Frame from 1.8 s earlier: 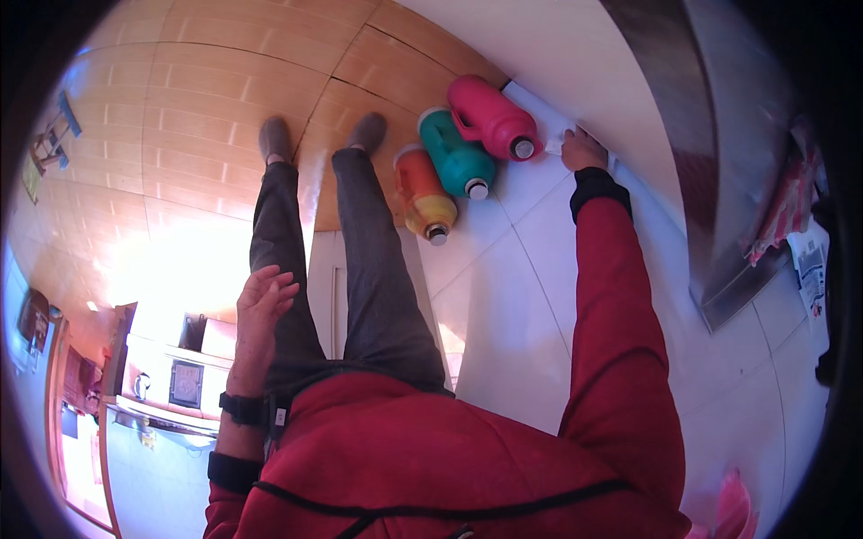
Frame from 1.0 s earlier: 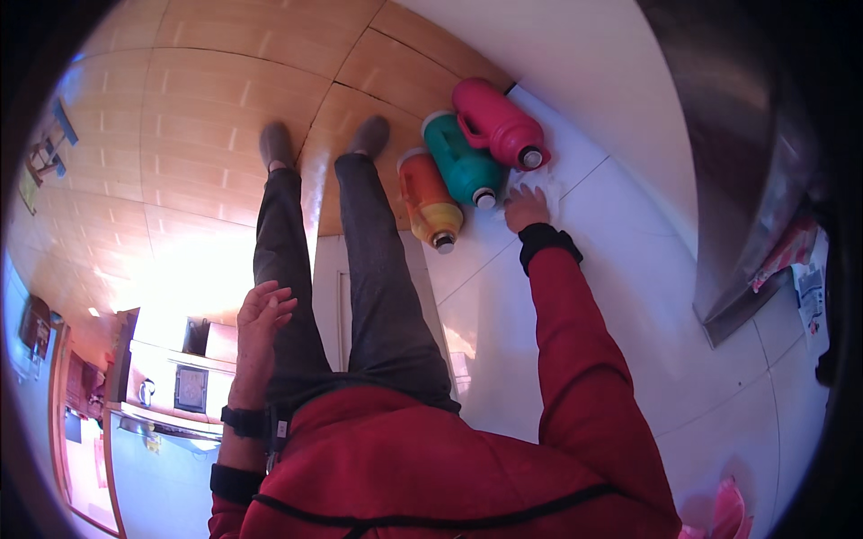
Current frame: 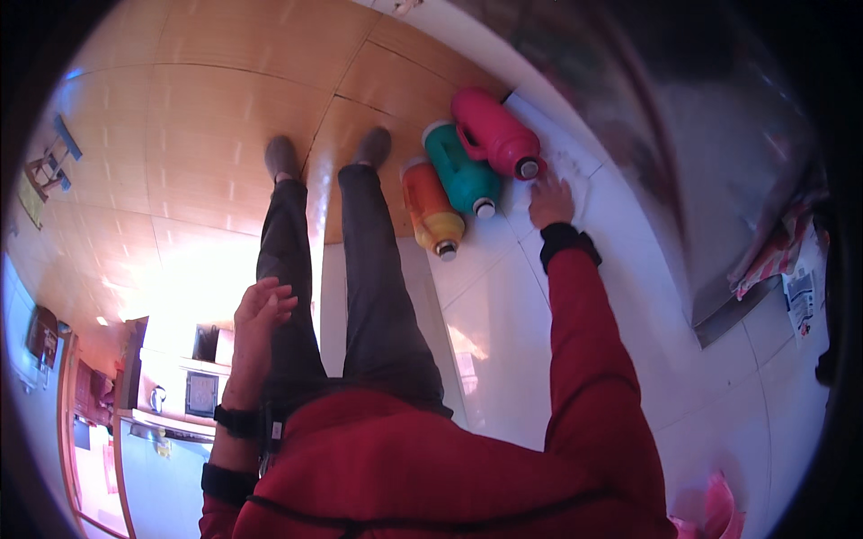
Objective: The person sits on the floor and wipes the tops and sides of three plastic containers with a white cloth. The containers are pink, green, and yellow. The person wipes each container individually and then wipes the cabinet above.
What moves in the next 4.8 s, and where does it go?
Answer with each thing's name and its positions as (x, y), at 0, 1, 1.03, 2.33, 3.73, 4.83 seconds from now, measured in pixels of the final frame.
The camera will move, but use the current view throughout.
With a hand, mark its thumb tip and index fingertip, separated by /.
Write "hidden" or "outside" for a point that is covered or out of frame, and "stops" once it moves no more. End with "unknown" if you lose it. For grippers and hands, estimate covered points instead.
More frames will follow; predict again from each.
white cloth: (564, 182) (509, 205) (509, 207) (442, 264) (276, 267) (225, 220)
left hand: (272, 295)/(277, 280) (222, 290)/(225, 274) (220, 289)/(223, 273) (192, 281)/(196, 268) (266, 254)/(278, 236) (217, 203)/(222, 184)
right hand: (536, 200)/(535, 188) (493, 223)/(497, 211) (491, 226)/(495, 214) (428, 269)/(431, 261) (327, 276)/(319, 264) (462, 141)/(462, 138)

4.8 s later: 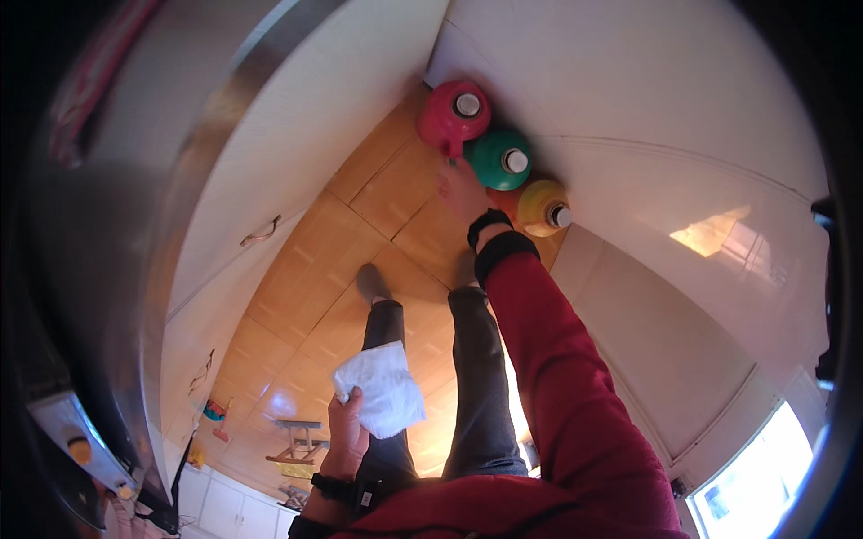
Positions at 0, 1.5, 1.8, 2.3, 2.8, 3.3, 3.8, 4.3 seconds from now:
white cloth: (382, 388) (414, 410) (440, 394) (395, 463) (449, 483) (434, 509) (431, 511) (438, 504)
left hand: (362, 386)/(362, 373) (384, 409)/(385, 388) (378, 422)/(372, 401) (331, 505)/(327, 502) (326, 500)/(319, 495) (292, 465)/(284, 457) (295, 449)/(294, 446) (305, 469)/(304, 468)
right hand: (440, 163)/(443, 159) (420, 380)/(400, 373) (444, 375)/(431, 364) (393, 452)/(385, 441) (446, 472)/(440, 471) (430, 496)/(431, 497) (432, 499)/(433, 499) (440, 492)/(437, 493)

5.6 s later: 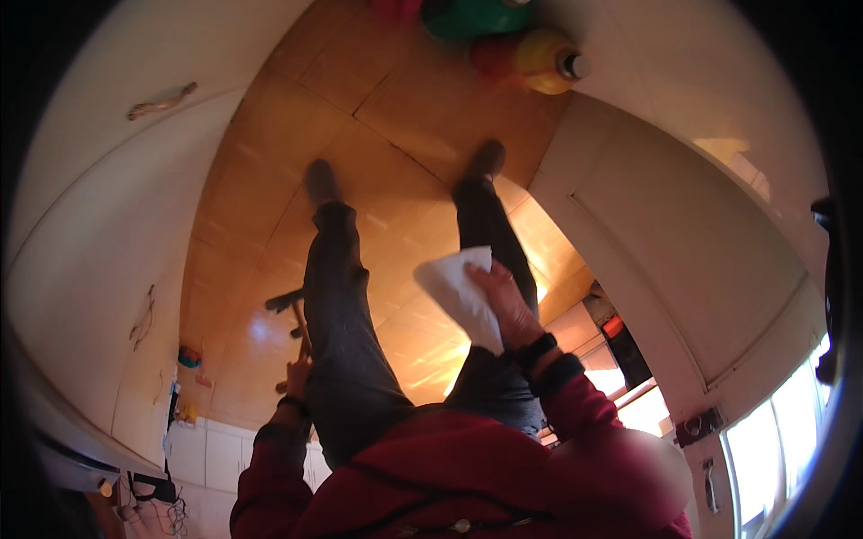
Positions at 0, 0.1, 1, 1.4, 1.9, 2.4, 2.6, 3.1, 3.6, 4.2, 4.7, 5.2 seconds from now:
white cloth: (461, 291) (468, 261) (430, 137) (453, 117) (417, 208) (272, 146) (281, 141) (263, 160) (256, 143) (314, 141) (353, 77) (425, 102)
pink thermos: (395, 7) (395, 7) (395, 7) (395, 7) (395, 7) (395, 7) outside outside (393, 64) (379, 105) (375, 106) (376, 117)
folding stool with yellow woven seat: (294, 337) (366, 316) (407, 242) stops
left hand: (318, 370)/(312, 366) (333, 354)/(328, 351) (280, 264)/(276, 254) (368, 95)/(364, 54) (402, 226)/(405, 189) (256, 142)/(249, 120) (258, 149)/(252, 123) (247, 163)/(243, 137) (244, 140)/(235, 121) (306, 134)/(297, 116) (355, 74)/(356, 67) (423, 105)/(418, 89)
right hand: (470, 266)/(460, 264) (476, 236)/(466, 234) (442, 109)/(425, 109) (485, 79)/(453, 77) (440, 165)/(418, 155) (419, 16)/(425, 4) outside outside (396, 95)/(399, 94) (399, 132)/(389, 129) (393, 135)/(379, 128) (386, 136)/(378, 131)

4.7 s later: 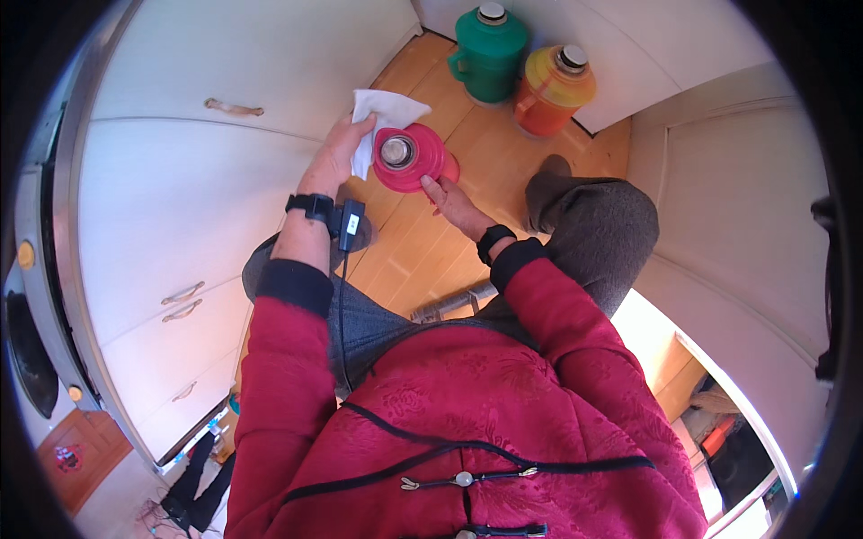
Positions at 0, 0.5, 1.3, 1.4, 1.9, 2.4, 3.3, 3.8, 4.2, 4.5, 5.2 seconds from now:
white cloth: (380, 121) (450, 143) (425, 132) (412, 126) (368, 144) (412, 212) (403, 190) (346, 190) (343, 176) (343, 199) (386, 173)
left hand: (378, 116)/(385, 115) (445, 142)/(445, 134) (406, 118)/(418, 120) (394, 119)/(406, 119) (370, 147)/(373, 138) (402, 196)/(400, 187) (419, 199)/(432, 177) (321, 170)/(323, 163) (313, 164)/(311, 152) (319, 185)/(316, 174) (369, 161)/(365, 151)
right hand: (423, 176)/(422, 182) (419, 180)/(422, 186) (418, 181)/(421, 187) (419, 181)/(422, 187) (420, 180)/(425, 186) (418, 174)/(425, 185) (421, 185)/(421, 174) (425, 183)/(431, 175) (443, 173)/(449, 168) (446, 174)/(452, 168) (431, 182)/(448, 153)

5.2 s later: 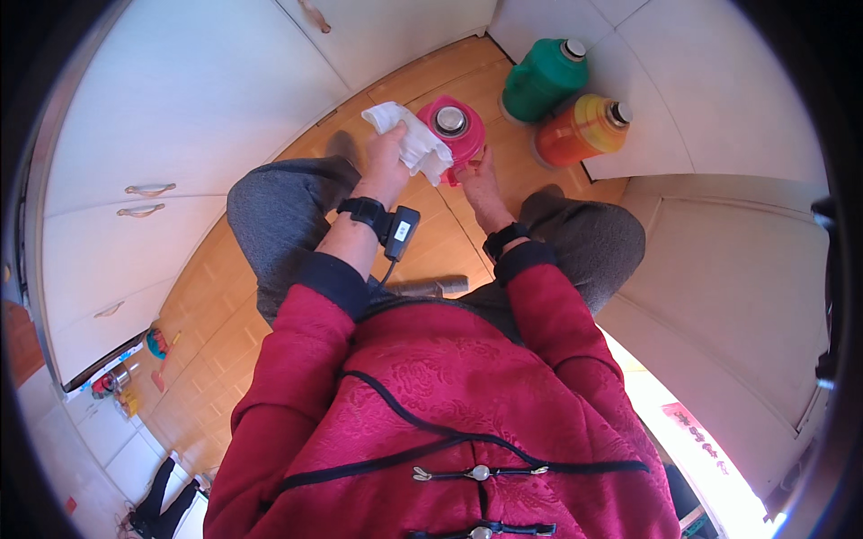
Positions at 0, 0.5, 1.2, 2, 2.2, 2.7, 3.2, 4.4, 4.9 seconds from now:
white cloth: (411, 140) (419, 136) (440, 104) (442, 97) (367, 151) (384, 134) (431, 142) (471, 132) (453, 101)
pink thermos: (452, 135) (452, 134) (441, 146) (432, 143) (433, 140) (435, 134) (437, 130) (430, 148) (428, 141)
left hand: (403, 122)/(400, 113) (429, 146)/(420, 117) (443, 110)/(451, 101) (439, 108)/(435, 103) (381, 150)/(381, 146) (390, 131)/(383, 113) (445, 143)/(417, 116) (459, 132)/(474, 134) (441, 113)/(456, 109)
right hand: (451, 165)/(473, 146) (444, 169)/(473, 143) (433, 181)/(473, 157) (424, 177)/(470, 153) (425, 173)/(469, 150) (425, 167)/(463, 142) (425, 165)/(461, 140) (428, 170)/(468, 153) (421, 168)/(463, 150)

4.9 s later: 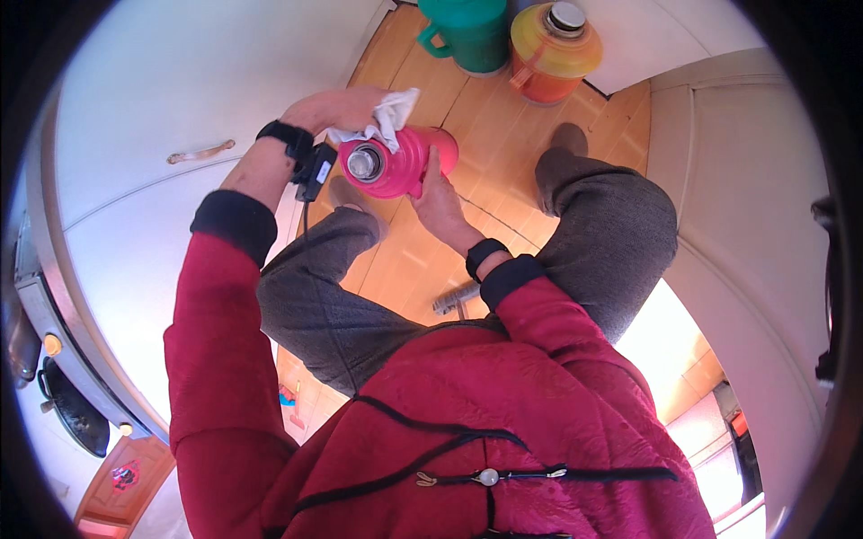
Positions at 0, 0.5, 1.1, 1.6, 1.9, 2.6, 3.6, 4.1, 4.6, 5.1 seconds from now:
white cloth: (384, 119) (321, 194) (354, 131) (360, 138) (356, 143) (372, 135) (359, 143) (317, 166) (359, 169) (312, 194)
left hand: (379, 140)/(395, 122) (322, 192)/(312, 174) (351, 135)/(329, 105) (351, 138)/(352, 122) (353, 143)/(355, 124) (357, 141)/(359, 129) (342, 144)/(351, 129) (315, 165)/(296, 147) (360, 159)/(347, 148) (313, 179)/(297, 169)
right hand: (407, 190)/(439, 148) (407, 184)/(438, 135) (396, 154)/(396, 123) (375, 156)/(375, 137) (373, 157)/(378, 136) (371, 160)/(384, 132) (378, 154)/(397, 128) (379, 152)/(396, 125) (373, 155)/(394, 130) (384, 144)/(399, 131)

